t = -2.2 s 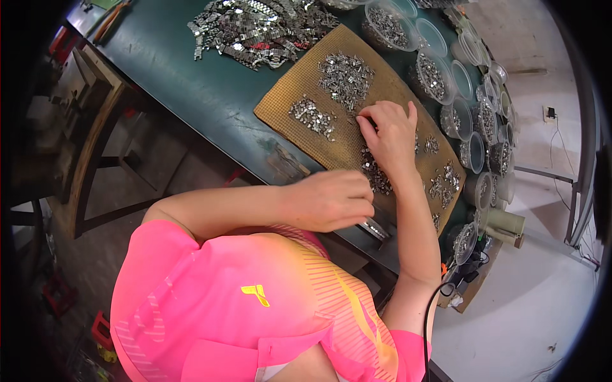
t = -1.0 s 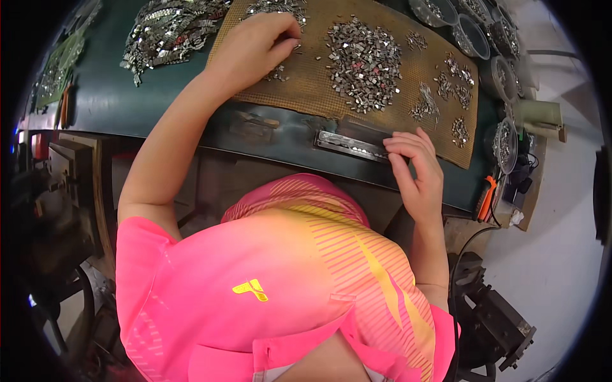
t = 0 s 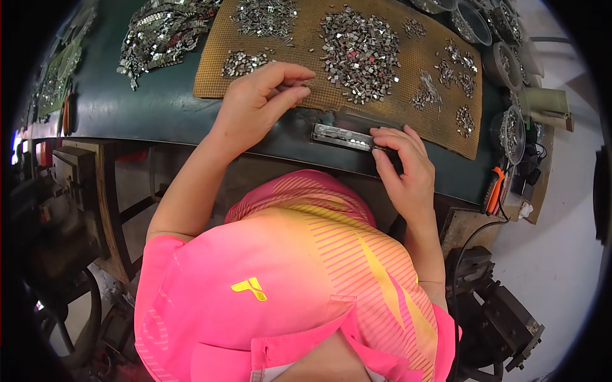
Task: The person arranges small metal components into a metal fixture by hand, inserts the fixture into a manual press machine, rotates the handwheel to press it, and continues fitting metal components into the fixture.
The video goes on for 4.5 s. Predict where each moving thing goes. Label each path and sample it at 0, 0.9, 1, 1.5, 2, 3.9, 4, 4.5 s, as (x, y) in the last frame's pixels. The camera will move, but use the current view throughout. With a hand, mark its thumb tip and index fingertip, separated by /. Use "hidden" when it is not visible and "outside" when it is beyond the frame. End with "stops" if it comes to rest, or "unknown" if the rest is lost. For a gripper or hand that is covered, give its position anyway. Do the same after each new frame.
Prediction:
hinged dark metal fixture: (346, 140) (373, 147) (380, 147) (389, 148) (389, 149) (460, 295) (464, 292) (472, 285)
small silver metal link: (308, 84) (371, 143) (371, 144) hidden hidden hidden hidden hidden
left hand: (301, 91)/(307, 74) (359, 142)/(364, 135) (360, 146)/(364, 140) (357, 148)/(364, 141) (349, 156)/(366, 141) (453, 273)/(468, 274) (457, 273)/(472, 273) (422, 289)/(436, 279)
right hand: (377, 150)/(380, 142) (380, 153)/(379, 137) (385, 151)/(385, 136) (394, 152)/(394, 136) (391, 167)/(396, 148) (404, 299)/(422, 306) (405, 295)/(426, 302) (421, 270)/(456, 284)

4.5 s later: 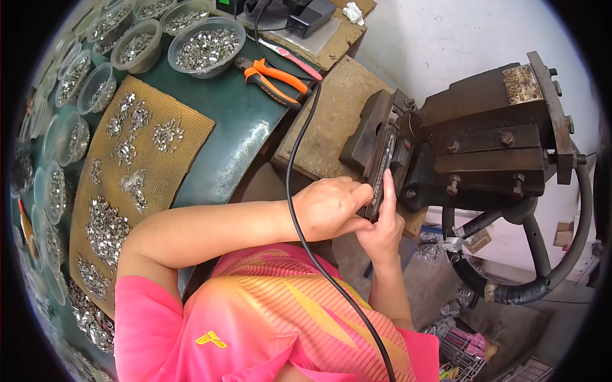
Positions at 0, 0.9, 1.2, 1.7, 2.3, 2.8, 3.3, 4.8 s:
hinged dark metal fixture: (382, 172) (390, 161) (386, 161) (395, 154) stops
left hand: (363, 226)/(361, 203) (370, 220)/(369, 204) (365, 219)/(367, 198) (376, 192)/(376, 172) (384, 183)/(387, 150) (385, 181)/(393, 142) stops
right hand: (347, 209)/(391, 169) (484, 261)/(492, 252) (529, 271)/(529, 258) (571, 257)/(568, 241) (551, 277)/(551, 267) (554, 263)/(553, 260) (517, 275)/(518, 277) (544, 270)/(541, 272)

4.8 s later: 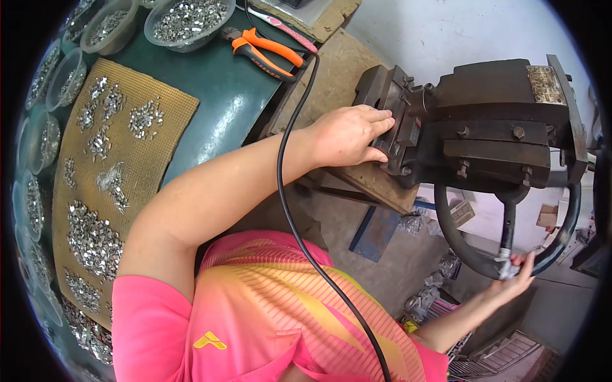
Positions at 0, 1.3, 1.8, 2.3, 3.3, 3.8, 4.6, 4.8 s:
hinged dark metal fixture: (392, 132) (315, 144) (170, 290) (134, 325) (156, 255) (149, 281) (158, 264) (158, 259)
black press handwheel: (509, 212) (522, 226) hidden hidden hidden hidden hidden hidden
left hand: (381, 160)/(389, 119) (319, 155)/(297, 146) (172, 317)/(163, 307) (144, 320)/(131, 310) (180, 243)/(157, 234) (184, 339)/(162, 331) (169, 270)/(149, 268) (165, 271)/(148, 269)
right hand: (533, 252)/(530, 253) (454, 224)/(467, 216) (232, 233)/(223, 232) (172, 186)/(161, 190) (185, 207)/(158, 206) (192, 219)/(161, 212) (180, 201)/(164, 198) (176, 198)/(163, 197)

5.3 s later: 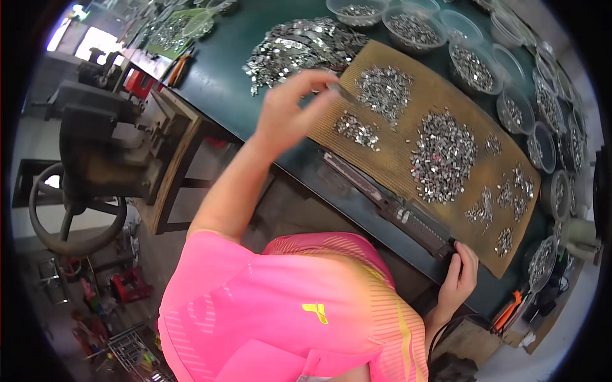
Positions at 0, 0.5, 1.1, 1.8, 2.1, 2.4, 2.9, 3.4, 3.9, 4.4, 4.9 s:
left hand: (329, 95)/(332, 80) (325, 109)/(333, 90) (375, 193)/(392, 187) (375, 191)/(391, 187) (375, 191)/(391, 187) (375, 193)/(391, 188) (376, 191)/(391, 186) (396, 205)/(407, 197) (401, 200)/(410, 193) unknown
right hand: (457, 256)/(458, 245) (451, 249)/(456, 241) (500, 213)/(502, 210) (500, 216)/(501, 218) (499, 217)/(500, 213) (498, 217)/(499, 214) (497, 212)/(499, 210) (501, 223)/(503, 221) (490, 237)/(490, 233) (485, 247)/(484, 242) (468, 246)/(472, 238)

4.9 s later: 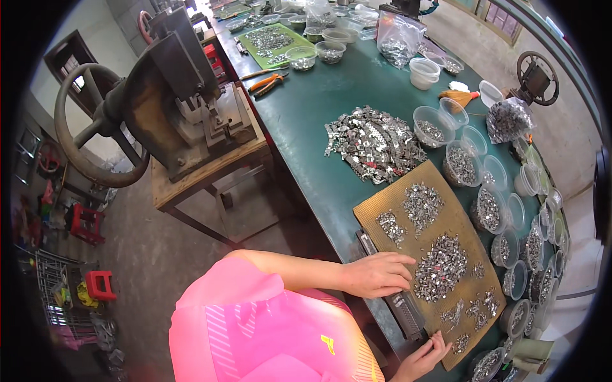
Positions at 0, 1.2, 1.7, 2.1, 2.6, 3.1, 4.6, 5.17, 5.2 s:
left hand: (396, 291)/(407, 287) (388, 284)/(401, 285) (389, 285)/(401, 284) (386, 283)/(399, 284) (378, 294)/(398, 290) (373, 299)/(396, 289) (442, 337)/(446, 340) (446, 343)/(449, 342) (445, 343)/(449, 342)
right hand: (431, 340)/(436, 336) (411, 335)/(416, 333) (410, 334)/(414, 332) (409, 335)/(413, 332) (412, 332)/(419, 330) (437, 350)/(450, 343) (446, 351)/(449, 350) stops

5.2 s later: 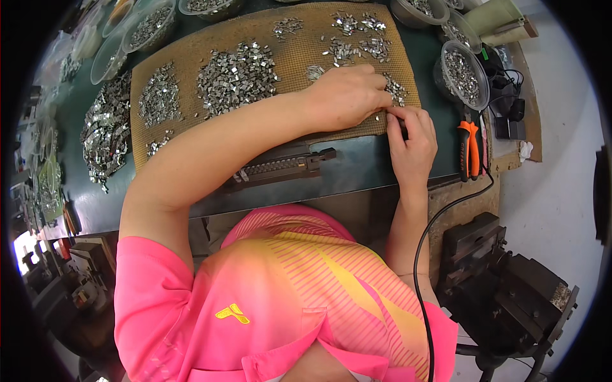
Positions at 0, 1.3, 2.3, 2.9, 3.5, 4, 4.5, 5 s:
small silver metal link: (386, 108) (299, 164) hidden hidden hidden hidden hidden hidden
left hand: (377, 110)/(380, 105) (291, 170)/(290, 161) (297, 170)/(291, 158) (266, 159)/(264, 145) (241, 161)/(239, 151) (231, 165)/(229, 156) (234, 166)/(231, 155) (169, 160)/(166, 150)
right hand: (391, 115)/(393, 111) (311, 164)/(309, 160) (378, 133)/(378, 125) (391, 122)/(392, 117) (390, 123)/(393, 120) (306, 166)/(303, 160) (303, 165)/(301, 157) (319, 135)/(316, 125)

